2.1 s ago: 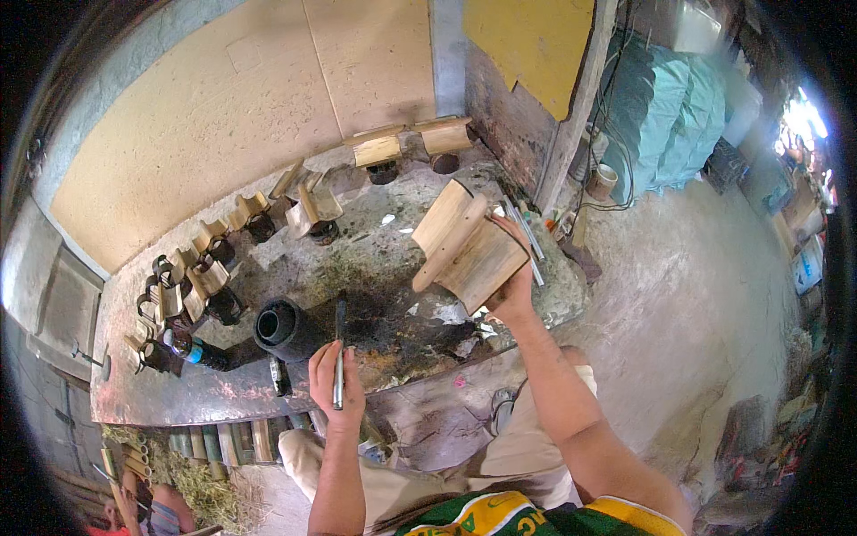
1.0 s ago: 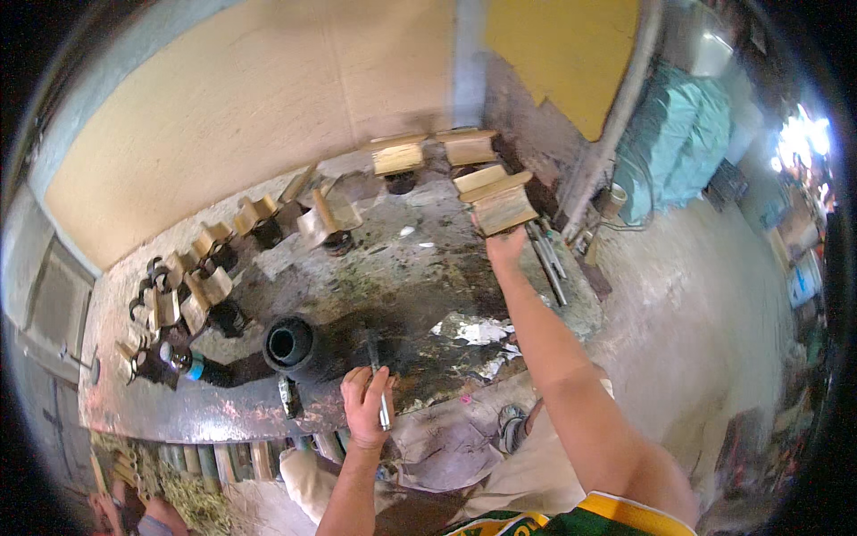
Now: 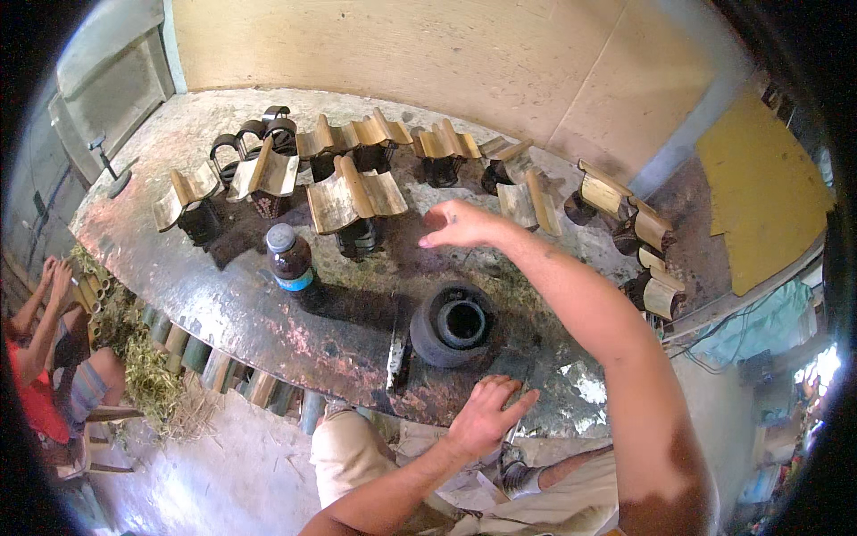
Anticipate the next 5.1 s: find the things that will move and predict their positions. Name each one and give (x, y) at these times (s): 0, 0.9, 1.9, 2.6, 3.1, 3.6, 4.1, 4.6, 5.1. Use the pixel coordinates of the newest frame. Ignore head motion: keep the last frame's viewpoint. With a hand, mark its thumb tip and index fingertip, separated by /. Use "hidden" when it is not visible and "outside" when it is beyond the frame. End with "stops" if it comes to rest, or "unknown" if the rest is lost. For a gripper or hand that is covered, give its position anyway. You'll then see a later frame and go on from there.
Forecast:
silver-handled paintbrush: (520, 406) (515, 396) (433, 362) (421, 317) (439, 371) (371, 339) (536, 367) (556, 367) (506, 365)
miniature bamboo house with curved pale roof: (528, 205) (525, 213) (592, 358) (580, 365) (583, 364) (572, 369) (562, 372) (572, 372) (562, 368)
left hand: (510, 415)/(536, 391) (512, 422)/(531, 399) (449, 360)/(438, 342) (443, 322)/(430, 312) (447, 359)/(448, 342) (384, 326)/(383, 323) (541, 358)/(537, 354) (567, 358)/(557, 353) (513, 356)/(502, 351)
right hand: (419, 247)/(428, 224) (505, 247)/(517, 223) (602, 357)/(590, 348) (597, 364)/(579, 356) (598, 365)/(582, 354) (582, 371)/(573, 360) (582, 383)/(570, 357) (586, 378)/(575, 361) (586, 374)/(567, 358)

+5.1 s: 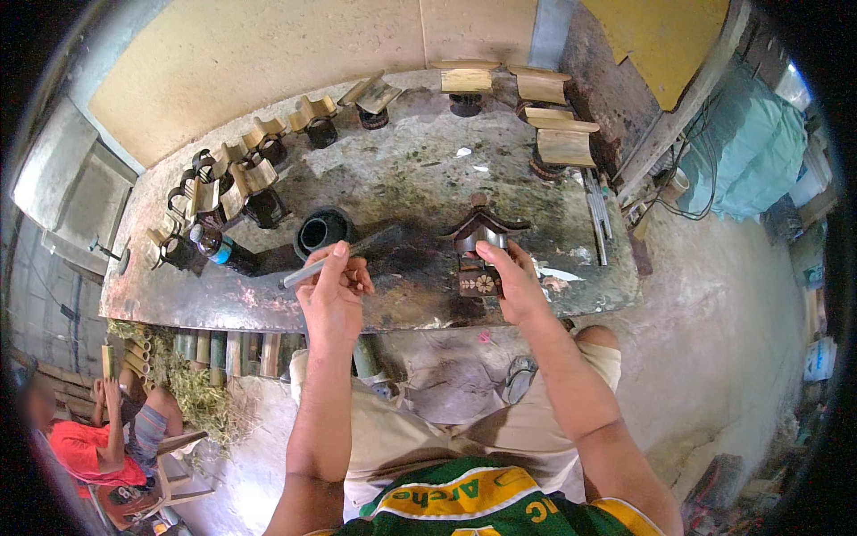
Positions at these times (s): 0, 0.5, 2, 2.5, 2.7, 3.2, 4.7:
silver-handled paintbrush: (344, 256) (380, 227) (428, 223) (368, 229) (382, 227) (438, 225) (390, 201)
miniature bamboo house with curved pale roof: (479, 253) (476, 254) (492, 242) (510, 233) (507, 236) (503, 249) (504, 241)
left hand: (339, 246)/(343, 247) (382, 225)/(381, 214) (421, 216)/(427, 217) (347, 223)/(355, 225) (360, 222)/(369, 223) (423, 216)/(430, 216) (398, 198)/(396, 190)
right hand: (482, 249)/(491, 243) (475, 251)/(467, 256) (518, 229)/(479, 235) (540, 221)/(500, 222) (527, 224)/(495, 229) (538, 226)/(479, 234) (534, 227)/(477, 232)

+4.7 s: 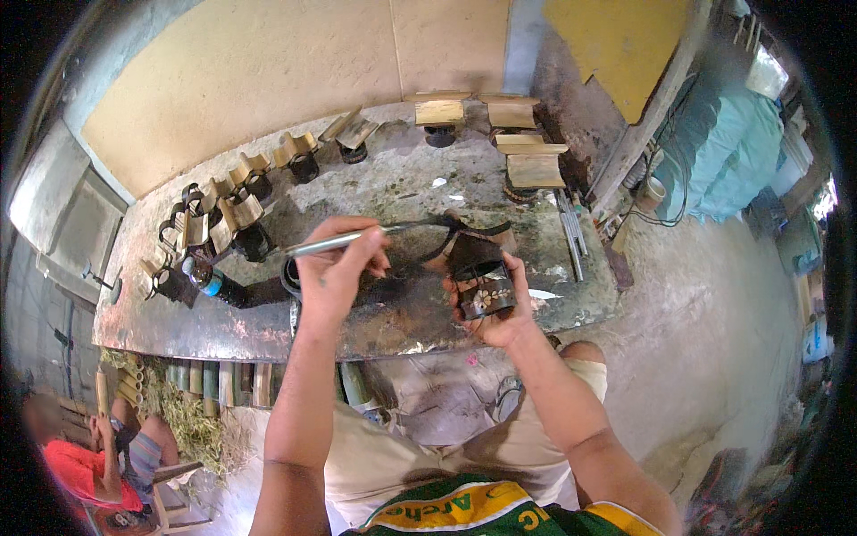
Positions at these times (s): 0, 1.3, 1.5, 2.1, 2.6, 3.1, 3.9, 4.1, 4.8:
silver-handled paintbrush: (367, 234) (408, 260) (390, 270) (347, 317) (358, 344) (346, 348) (312, 320) (336, 296) (412, 286)
miniature bamboo house with curved pale roof: (475, 265) (499, 260) (505, 257) (460, 182) (456, 160) (448, 158) stops
miniature bamboo house with curved brownish roof: (349, 135) (349, 135) (349, 135) (349, 135) (349, 135) (353, 137) (411, 247) (442, 276) (468, 292)
left hand: (374, 232)/(372, 223) (392, 251)/(400, 253) (372, 262)/(380, 266) (351, 311)/(350, 309) (370, 334)/(360, 329) (357, 350)/(340, 343) (315, 314)/(316, 309) (331, 292)/(334, 290) (405, 281)/(407, 279)
right hand: (507, 250)/(453, 259) (527, 250)/(469, 255) (531, 251)/(474, 255) (449, 200)/(470, 177) (446, 191)/(472, 180) (354, 164)/(374, 145) (437, 239)/(432, 241) (451, 273)/(448, 273) (448, 297)/(462, 277)

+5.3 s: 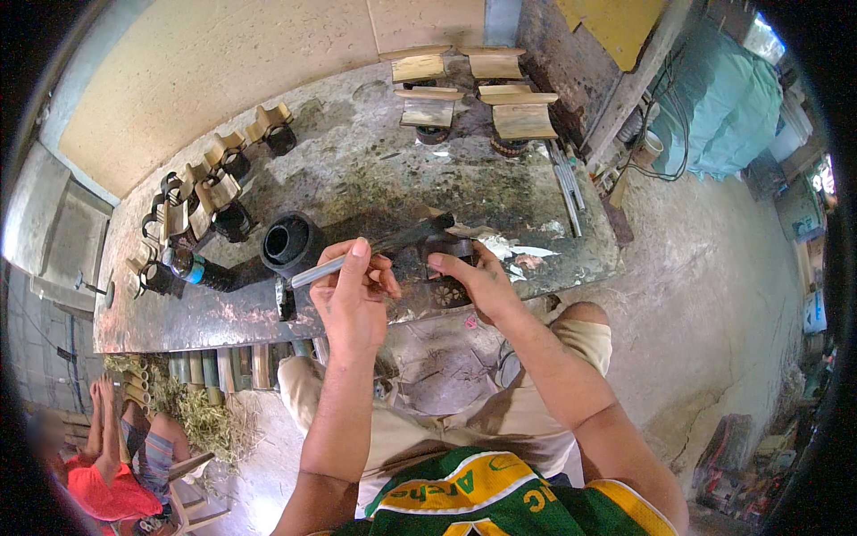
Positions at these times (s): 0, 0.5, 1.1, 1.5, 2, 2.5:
silver-handled paintbrush: (372, 251) (403, 253) (328, 275) (345, 244) (342, 220) (345, 225)
left hand: (356, 245)/(361, 245) (395, 245)/(398, 245) (320, 263)/(326, 266) (362, 241)/(356, 230) (358, 222)/(351, 210) (364, 221)/(359, 212)
right hand: (436, 256)/(455, 244) (437, 258)/(448, 247) (447, 250)/(448, 242) (444, 250)/(436, 254) stops

